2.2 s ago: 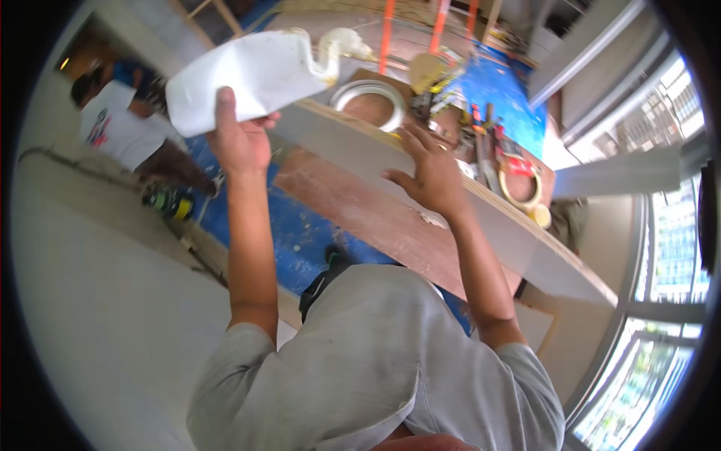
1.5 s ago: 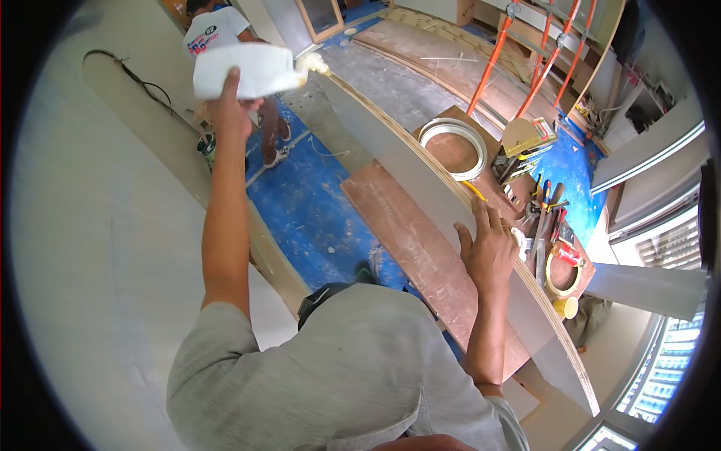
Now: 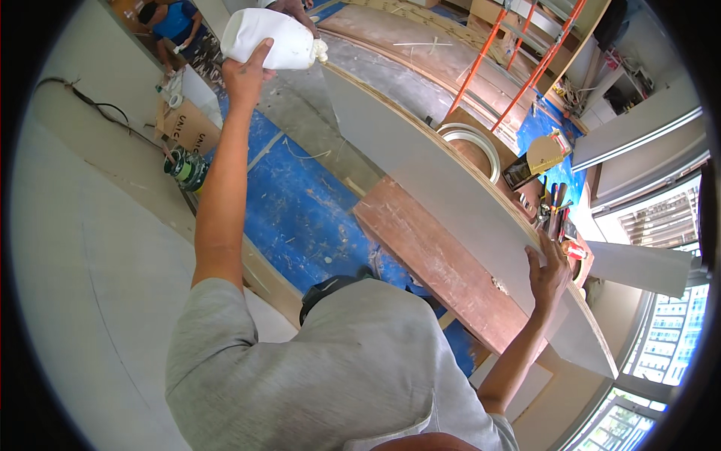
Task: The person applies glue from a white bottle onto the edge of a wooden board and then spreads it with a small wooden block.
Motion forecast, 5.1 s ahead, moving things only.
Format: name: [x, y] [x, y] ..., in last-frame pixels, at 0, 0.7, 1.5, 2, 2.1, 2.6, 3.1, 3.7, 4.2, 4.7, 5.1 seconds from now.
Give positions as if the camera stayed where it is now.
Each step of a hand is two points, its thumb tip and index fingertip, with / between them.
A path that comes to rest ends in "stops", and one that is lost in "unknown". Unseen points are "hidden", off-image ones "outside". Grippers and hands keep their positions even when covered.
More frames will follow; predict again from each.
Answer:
white plastic glue bottle: [270, 39] [278, 46] [282, 51] [285, 49] [284, 49] [278, 49] [278, 51] [284, 48] [275, 52] [287, 55] [293, 59]
left hand: [271, 43]/[266, 42] [276, 49]/[273, 47] [281, 58]/[277, 52] [282, 54]/[279, 49] [281, 54]/[278, 50] [276, 54]/[273, 48] [275, 56]/[272, 52] [284, 54]/[281, 49] [272, 58]/[269, 52] [284, 63]/[283, 58] [289, 62]/[289, 58]

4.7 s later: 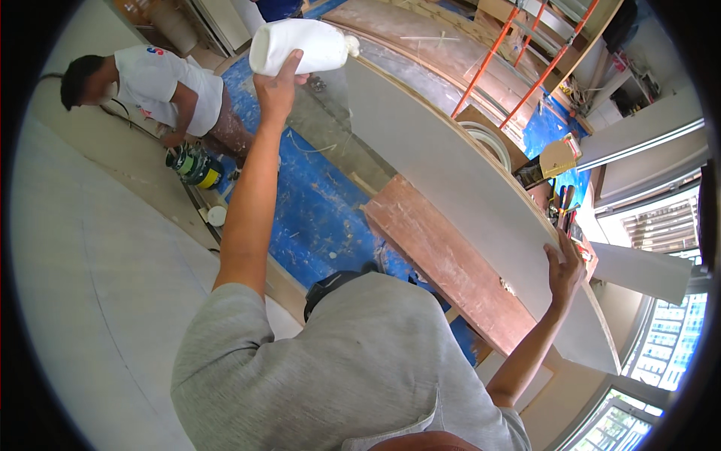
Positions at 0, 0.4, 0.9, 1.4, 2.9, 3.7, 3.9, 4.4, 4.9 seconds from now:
white plastic glue bottle: [301, 47] [308, 51] [304, 50] [304, 52] [320, 57] [322, 54] [317, 59] [319, 63] [334, 69]
left hand: [299, 56]/[296, 50] [304, 55]/[303, 50] [302, 55]/[300, 50] [300, 57]/[298, 53] [317, 62]/[315, 56] [322, 60]/[319, 54] [314, 64]/[311, 58] [317, 69]/[314, 62] [334, 79]/[329, 68]

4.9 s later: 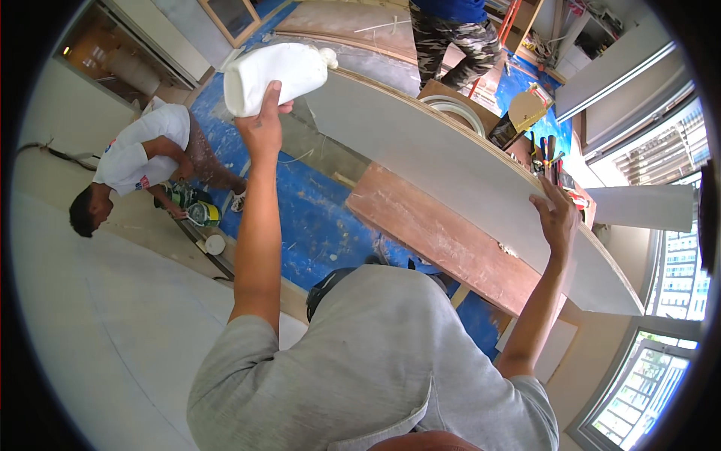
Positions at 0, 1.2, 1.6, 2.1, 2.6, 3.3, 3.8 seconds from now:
white plastic glue bottle: [277, 77] [275, 76] [282, 83] [274, 84] [269, 80] [283, 76] [296, 78]
left hand: [278, 86]/[272, 77] [274, 82]/[271, 76] [279, 89]/[275, 81] [272, 90]/[262, 80] [269, 86]/[263, 79] [281, 80]/[275, 75] [294, 84]/[289, 77]

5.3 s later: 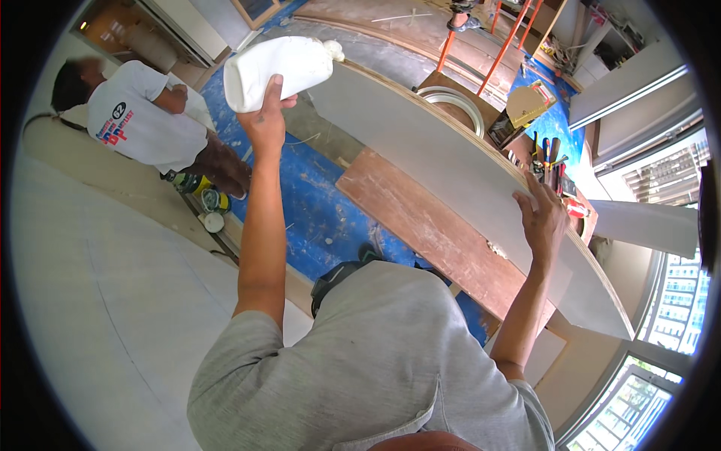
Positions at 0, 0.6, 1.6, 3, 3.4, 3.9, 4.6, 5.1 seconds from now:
white plastic glue bottle: [281, 71] [280, 75] [292, 67] [288, 81] [293, 81] [304, 80] [320, 76] [310, 74]
left hand: [279, 76]/[272, 68] [276, 79]/[269, 70] [293, 74]/[282, 65] [290, 87]/[279, 78] [294, 89]/[284, 80] [304, 86]/[294, 77] [317, 82]/[306, 72] [308, 79]/[302, 71]

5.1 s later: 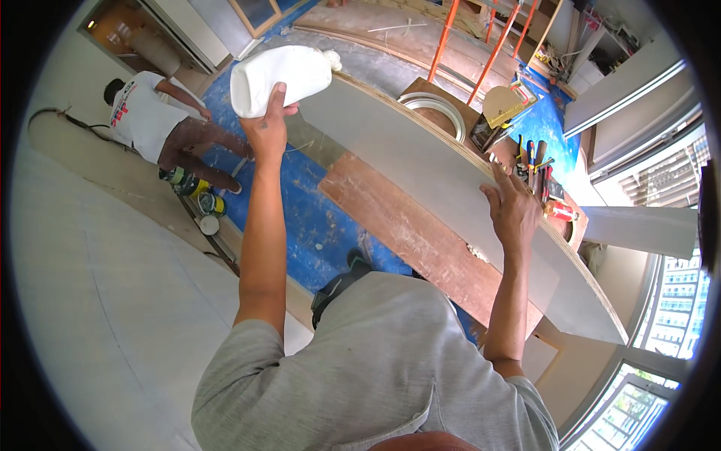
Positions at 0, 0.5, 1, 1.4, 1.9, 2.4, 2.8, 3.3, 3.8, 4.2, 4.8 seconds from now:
white plastic glue bottle: [282, 79] [279, 78] [274, 85] [286, 89] [298, 96] [289, 93] [300, 88] [303, 85] [301, 84] [294, 89] [303, 85]
left hand: [279, 83]/[276, 77] [278, 83]/[273, 78] [275, 91]/[269, 84] [282, 95]/[275, 85] [290, 101]/[284, 92] [289, 98]/[280, 88] [297, 95]/[287, 85] [300, 90]/[290, 79] [302, 90]/[290, 80] [289, 92]/[282, 84] [301, 89]/[290, 79]

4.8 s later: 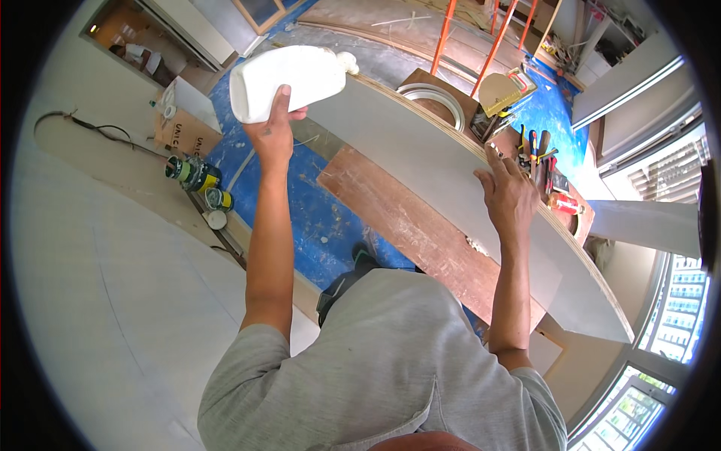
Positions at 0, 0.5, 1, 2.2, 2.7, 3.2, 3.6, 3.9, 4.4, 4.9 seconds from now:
white plastic glue bottle: [288, 81] [283, 77] [290, 86] [303, 84] [303, 88] [299, 97] [292, 96] [297, 99] [296, 102] [317, 106]
left hand: [285, 85]/[276, 77] [284, 81]/[278, 75] [289, 92]/[282, 83] [309, 93]/[302, 84] [299, 96]/[291, 84] [294, 103]/[285, 90] [291, 104]/[277, 91] [293, 104]/[284, 92] [295, 109]/[285, 96] [316, 113]/[300, 97]

